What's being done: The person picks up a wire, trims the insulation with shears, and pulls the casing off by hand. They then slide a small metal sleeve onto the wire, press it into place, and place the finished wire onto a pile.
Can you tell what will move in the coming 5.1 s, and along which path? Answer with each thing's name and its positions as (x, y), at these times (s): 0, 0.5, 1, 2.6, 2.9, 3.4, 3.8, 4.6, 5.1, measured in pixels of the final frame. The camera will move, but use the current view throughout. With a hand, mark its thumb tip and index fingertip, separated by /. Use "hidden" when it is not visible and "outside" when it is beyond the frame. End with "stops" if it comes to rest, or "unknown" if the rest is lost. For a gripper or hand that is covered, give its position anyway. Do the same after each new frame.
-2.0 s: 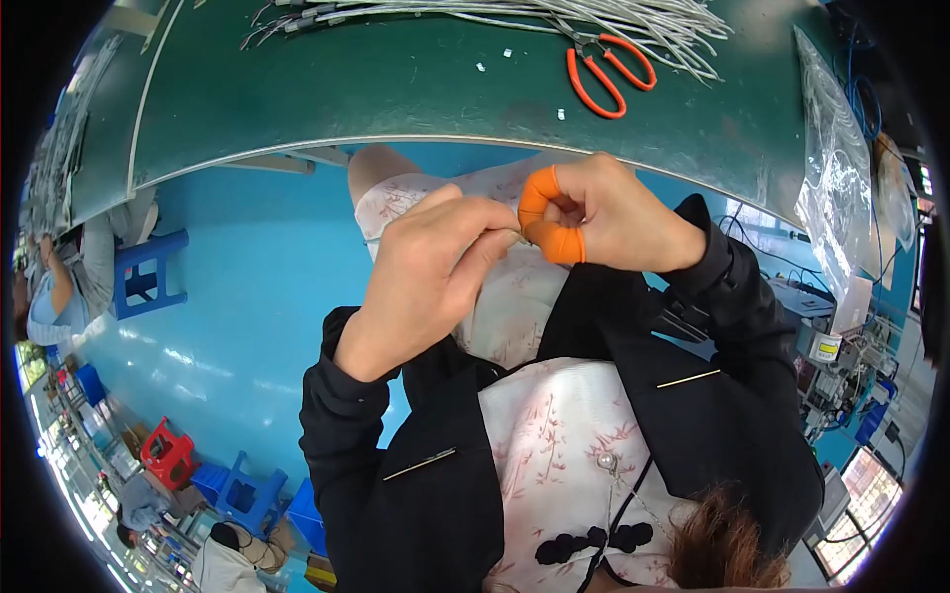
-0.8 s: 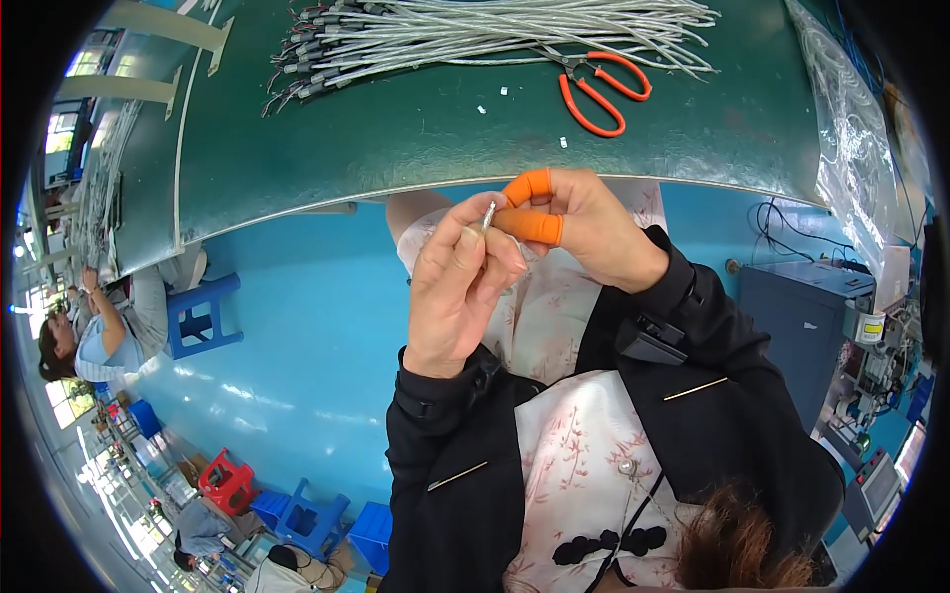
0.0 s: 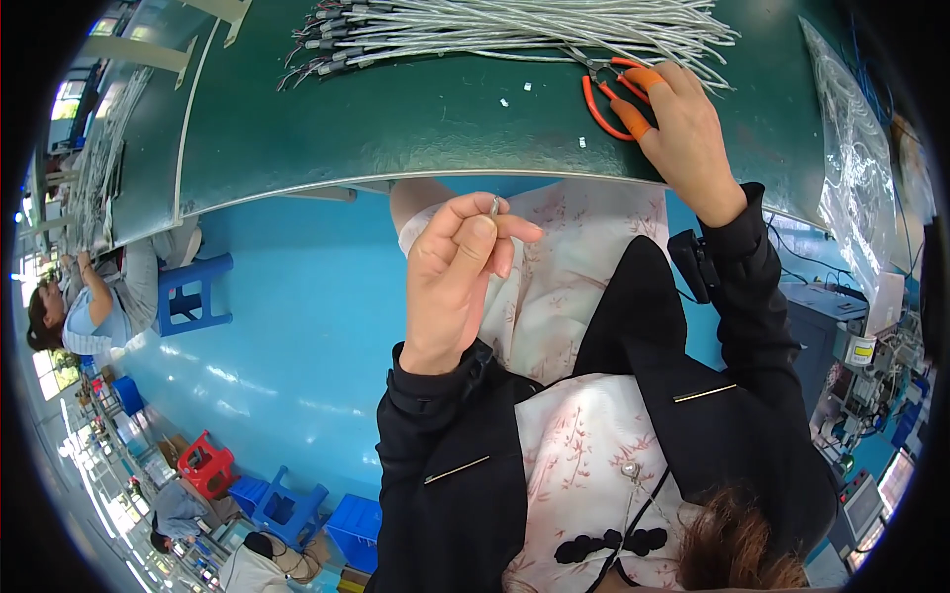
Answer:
orange-handled shears: (606, 80) (631, 81) (561, 158) (595, 166) (585, 205) (586, 159) (582, 152) (573, 217) (574, 218)
gray braided wire: (493, 209) (481, 202) (525, 215) (503, 190) (498, 183) (508, 185) (517, 189) (496, 186) (497, 187)
left hand: (482, 220)/(501, 202) (467, 213)/(489, 200) (517, 228)/(514, 217) (493, 201)/(514, 204) (484, 195)/(504, 194) (507, 201)/(499, 187) (513, 202)/(502, 195) (494, 198)/(483, 188) (495, 200)/(484, 190)
right hand: (637, 92)/(640, 65) (641, 93)/(643, 77) (548, 177)/(538, 183) (573, 193)/(569, 159) (570, 234)/(576, 174) (562, 189)/(555, 160) (560, 173)/(556, 143) (565, 247)/(578, 199) (568, 243)/(582, 198)

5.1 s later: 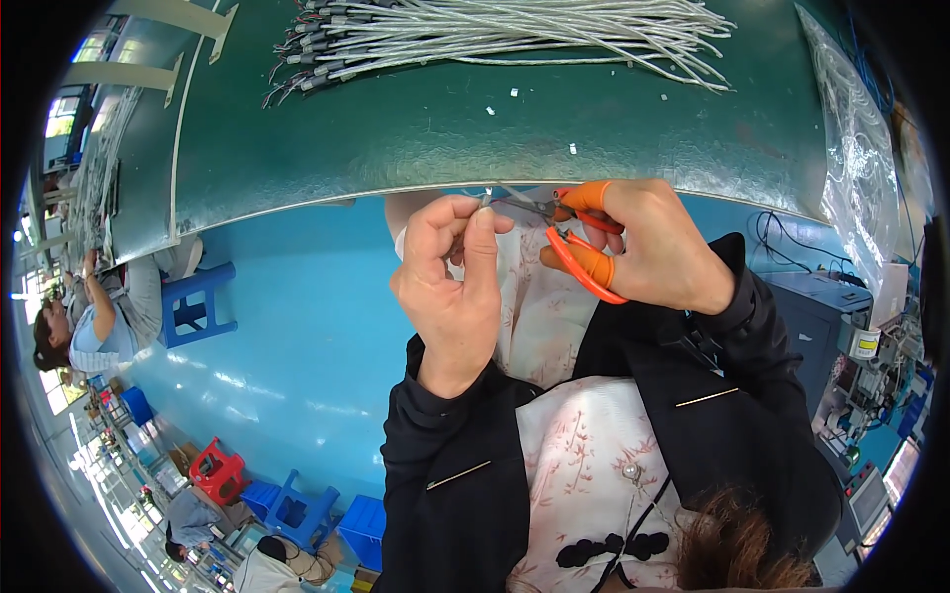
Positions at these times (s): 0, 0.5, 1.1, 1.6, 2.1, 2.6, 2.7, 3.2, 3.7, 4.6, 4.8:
orange-handled shears: (566, 228) (608, 113) (641, 75) stops
gray braided wire: (485, 200) (494, 204) (530, 200) (559, 224) (526, 222) (504, 208) (496, 203) (474, 198) (466, 189) (436, 201) (424, 195)
left hand: (484, 214)/(473, 205) (492, 219)/(479, 206) (521, 216)/(511, 202) (544, 231)/(545, 216) (517, 238)/(513, 222) (492, 214)/(506, 211) (485, 211)/(501, 207) (453, 201)/(480, 199) (464, 203)/(432, 163) (414, 200)/(413, 183) (403, 201)/(405, 192)
right hand: (561, 254)/(574, 206) (609, 150)/(625, 110) (637, 130)/(638, 99) (582, 225)/(573, 202) (609, 180)/(603, 164) (569, 181)/(554, 156) (552, 190)/(537, 165) (531, 212)/(522, 184) (524, 206)/(503, 183) (468, 221)/(454, 208) (455, 218)/(441, 207)

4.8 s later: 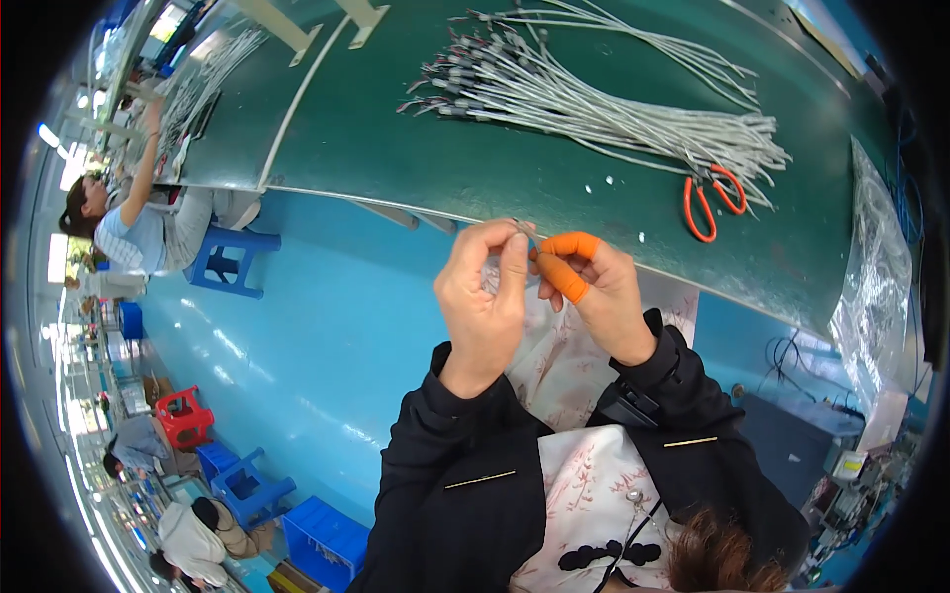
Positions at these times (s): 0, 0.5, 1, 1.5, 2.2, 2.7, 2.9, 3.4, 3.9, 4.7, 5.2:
gray braided wire: (530, 242) (493, 241) (441, 252) (227, 250) (177, 207) (188, 200) (190, 195) (197, 195) (192, 200) (187, 200) (185, 213)
left hand: (516, 239)/(519, 233) (484, 288)/(492, 275) (426, 284)/(437, 274) (188, 223)/(198, 213) (183, 211)/(188, 205) (194, 203)/(198, 199) (197, 198)/(200, 195) (203, 198)/(207, 197) (197, 204)/(201, 201) (192, 205)/(197, 202) (187, 215)/(192, 211)
right hand: (545, 268)/(536, 256) (496, 231)/(483, 227) (470, 221)/(454, 216) (521, 216)/(506, 183) (539, 234)/(504, 188) unknown

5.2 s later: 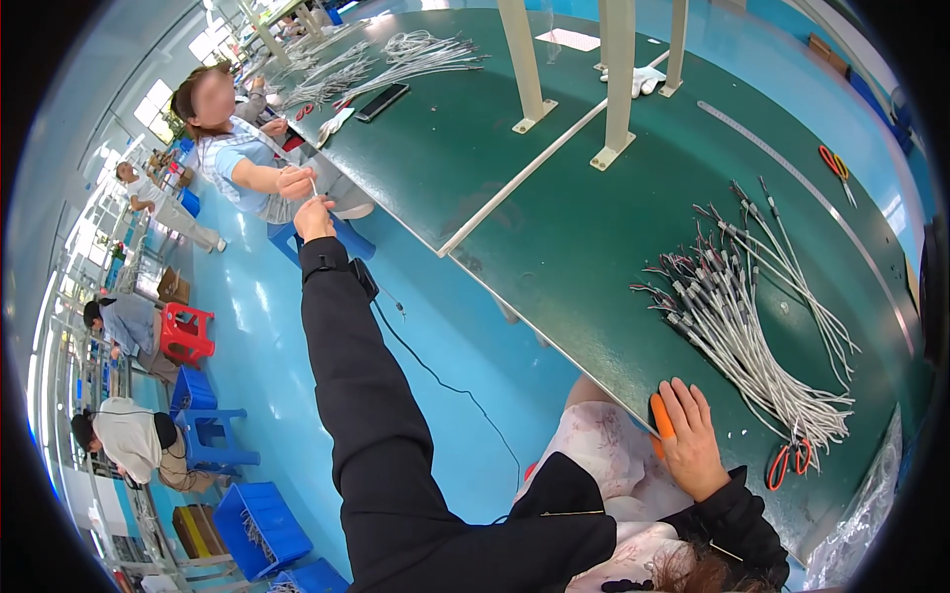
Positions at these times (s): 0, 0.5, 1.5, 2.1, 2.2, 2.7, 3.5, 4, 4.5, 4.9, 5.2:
gray braided wire: hidden hidden (791, 356) (755, 414) (754, 433) (680, 459) (723, 414) (731, 430) (738, 456) (698, 485) (706, 466)
left hand: (316, 197)/(322, 196) (518, 203)/(515, 193) (775, 339)/(780, 338) (719, 408)/(744, 401) (709, 432)/(733, 424) (663, 470)/(678, 449) (718, 428)/(725, 420) (722, 444)/(729, 428) (721, 458)/(733, 453) (687, 489)/(688, 499) (695, 474)/(695, 472)
right hand: (663, 440)/(663, 403) (647, 444)/(660, 407) (798, 429)/(810, 415) (806, 434)/(826, 412) (787, 441)/(800, 416) (704, 463)/(686, 463) (711, 462)/(711, 439) (760, 443)/(752, 416) (746, 460)/(742, 449) (717, 482)/(721, 474) (725, 474)/(725, 467)

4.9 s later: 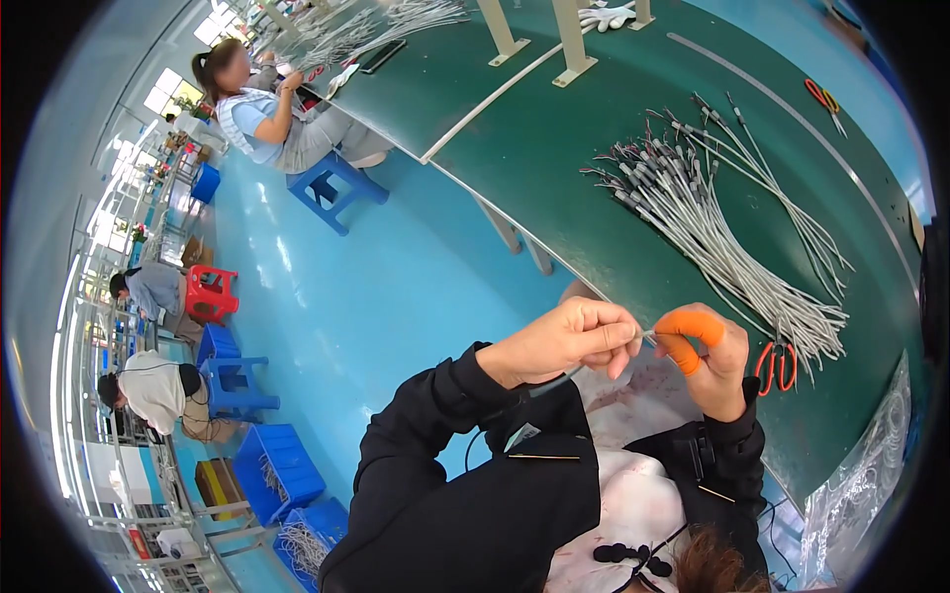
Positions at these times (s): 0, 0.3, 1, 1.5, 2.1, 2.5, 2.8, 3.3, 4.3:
orange-handled shears: (776, 357) (776, 357) (776, 357) (776, 357) (776, 353) (776, 368) (728, 369) (702, 362) (701, 358)
gray braided wire: (643, 335) (657, 325) (653, 375) (655, 347) (689, 312) (680, 305) (685, 309) (685, 319) (659, 346)
left hand: (629, 335)/(635, 352) (647, 334)/(649, 335) (645, 367)/(642, 386) (640, 344)/(643, 359) (681, 315)/(689, 315) (676, 309)/(684, 307) (678, 313)/(686, 307) (679, 325)/(685, 314) (677, 326)/(682, 316)
right hand: (666, 336)/(668, 325) (680, 336)/(679, 328) (671, 385)/(676, 375) (786, 364)/(788, 359) (769, 369)/(788, 355) (760, 391)/(780, 372) (697, 391)/(724, 362) (673, 385)/(703, 354) (679, 373)/(702, 344)

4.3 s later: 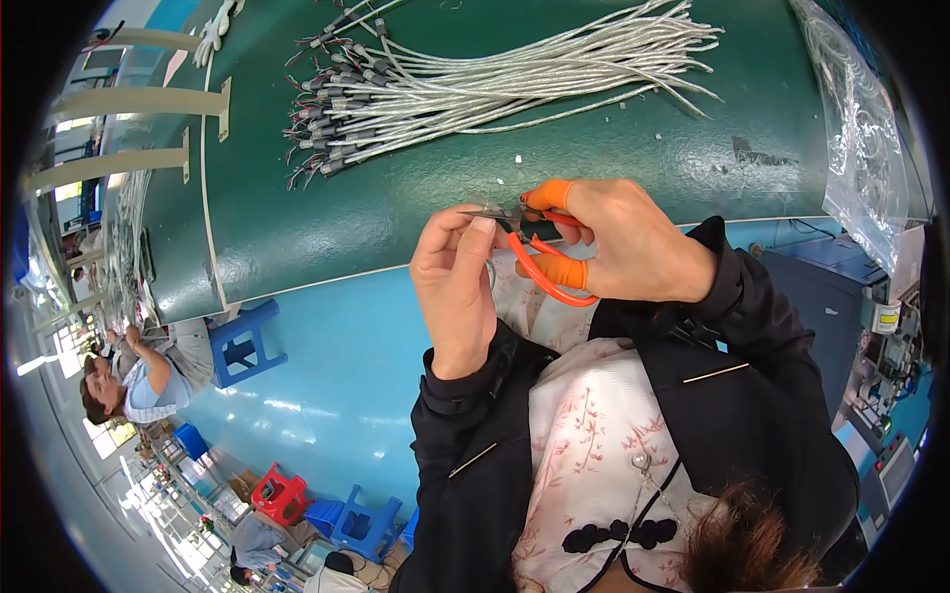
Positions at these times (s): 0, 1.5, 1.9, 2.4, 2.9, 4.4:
orange-handled shears: (534, 243) (543, 236) (544, 238) (545, 238) (545, 237) (552, 234)
gray braided wire: (488, 267) (494, 267) (498, 218) (495, 218) (493, 219) (504, 223)
left hand: (484, 227)/(479, 211) (489, 225)/(494, 206) (489, 226)/(494, 207) (489, 224)/(497, 210) (485, 226)/(499, 217) (495, 231)/(503, 219)
right hand: (541, 262)/(535, 205) (554, 249)/(544, 199) (552, 248)/(543, 200) (558, 252)/(546, 203) (553, 251)/(547, 203) (561, 246)/(553, 200)

